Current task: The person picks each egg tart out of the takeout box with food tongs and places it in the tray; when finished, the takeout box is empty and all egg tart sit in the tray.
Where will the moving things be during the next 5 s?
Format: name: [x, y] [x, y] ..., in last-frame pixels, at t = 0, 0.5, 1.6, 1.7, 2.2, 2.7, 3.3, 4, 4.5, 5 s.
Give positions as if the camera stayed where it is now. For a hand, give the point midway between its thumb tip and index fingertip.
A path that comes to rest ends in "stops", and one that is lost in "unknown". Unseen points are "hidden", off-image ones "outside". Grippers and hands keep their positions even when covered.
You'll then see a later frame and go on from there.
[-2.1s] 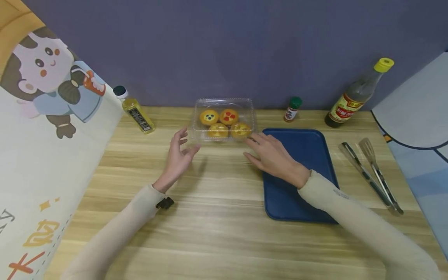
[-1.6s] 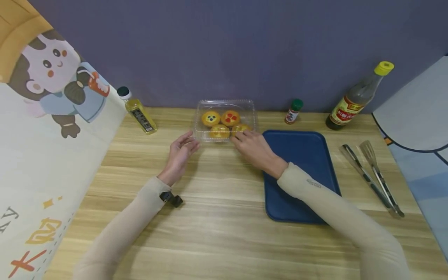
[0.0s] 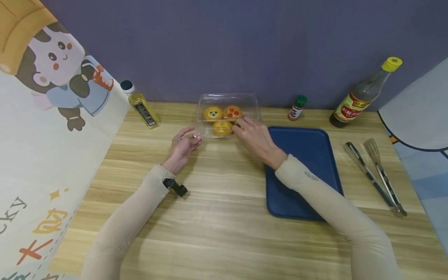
clear plastic takeout box: [227, 118] [227, 119] [227, 122] [226, 125] [226, 140] [225, 151] stops
egg tart with yellow fruit: [222, 128] [222, 128] [221, 135] [221, 139] [217, 160] [215, 175] stops
egg tart with blueberries: [213, 114] [213, 114] [212, 121] [211, 124] [210, 141] [207, 154] stops
egg tart with red fruit: [233, 114] [233, 114] [232, 120] [232, 124] [231, 143] [229, 156] stops
egg tart with yellow fruit: hidden hidden [243, 135] [243, 139] [242, 161] [241, 176] stops
left hand: [198, 132] [195, 125] [197, 119] [196, 122] [192, 141] [189, 154] stops
right hand: [237, 128] [238, 123] [264, 108] [265, 106] [266, 109] [263, 118] [263, 124] [278, 124] [334, 140] [378, 165]

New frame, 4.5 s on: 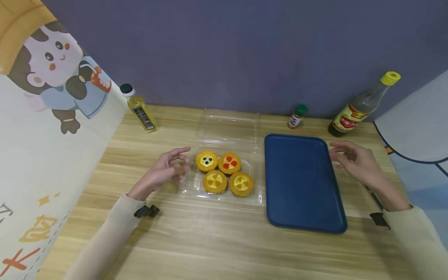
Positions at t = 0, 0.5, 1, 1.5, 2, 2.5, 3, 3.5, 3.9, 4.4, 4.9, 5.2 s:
metal food tongs: [376, 194] [376, 194] [370, 181] [370, 180] [361, 172] [328, 160] [274, 155] [247, 157] [237, 158] [231, 157] stops
right hand: [335, 149] [376, 174] [372, 170] [371, 169] [361, 164] [320, 155] [265, 155] [240, 163] [230, 164] [222, 165] stops

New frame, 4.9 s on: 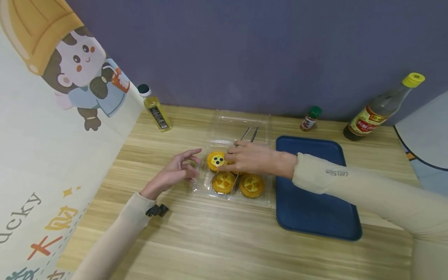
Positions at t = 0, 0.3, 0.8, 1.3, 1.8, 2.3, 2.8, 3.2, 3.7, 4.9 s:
metal food tongs: [240, 157] [240, 157] [248, 153] [271, 148] [311, 138] [341, 140] [332, 144] [328, 143] stops
egg tart with yellow fruit: [223, 182] [224, 182] [227, 179] [242, 167] [277, 146] [304, 141] [296, 145] [292, 146] stops
right hand: [232, 168] [231, 168] [240, 164] [265, 156] [304, 141] [330, 142] [323, 145] [316, 145] [313, 144] [311, 145]

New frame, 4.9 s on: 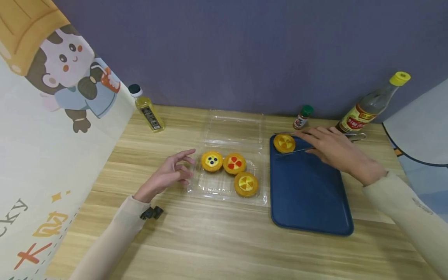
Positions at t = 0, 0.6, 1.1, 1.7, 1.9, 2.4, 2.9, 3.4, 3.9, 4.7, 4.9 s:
metal food tongs: [317, 142] [289, 146] [259, 152] [242, 154] [240, 155] [237, 161] [236, 161] [235, 163] [237, 167] [265, 155] [284, 150]
egg tart with blueberries: [212, 161] [212, 161] [212, 161] [212, 161] [212, 161] [209, 173] [208, 173] [208, 176] [210, 178] [232, 161] [249, 151]
right hand: [304, 143] [280, 147] [249, 155] [231, 158] [228, 157] [226, 166] [225, 168] [224, 167] [227, 171] [254, 158] [272, 152]

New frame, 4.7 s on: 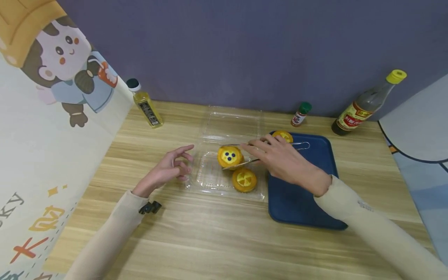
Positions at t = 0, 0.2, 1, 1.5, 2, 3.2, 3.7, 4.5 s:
metal food tongs: [263, 152] [283, 147] [357, 151] [353, 155] [353, 154] [353, 154] [355, 155] [323, 145]
egg tart with blueberries: [230, 157] [248, 147] [321, 141] [319, 143] stops
right hand: [253, 154] [271, 148] [346, 148] [343, 150] [343, 151] [343, 151] [344, 151] [308, 144]

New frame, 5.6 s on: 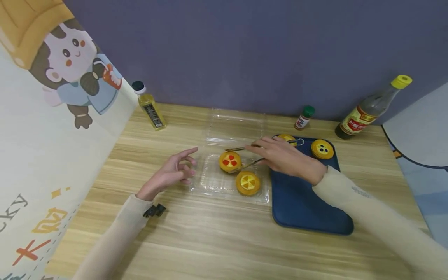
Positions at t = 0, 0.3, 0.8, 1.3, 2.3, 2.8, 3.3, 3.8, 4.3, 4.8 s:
metal food tongs: [262, 152] [254, 154] [251, 156] [251, 156] [252, 159] [270, 156] [319, 154] [327, 174] [321, 175] [321, 175]
egg tart with red fruit: [230, 162] [227, 162] [224, 164] [224, 164] [225, 166] [238, 157] [285, 146] [293, 166] [288, 169] [288, 168]
right hand: [254, 157] [244, 158] [239, 161] [239, 160] [240, 163] [259, 158] [307, 153] [317, 173] [311, 175] [310, 174]

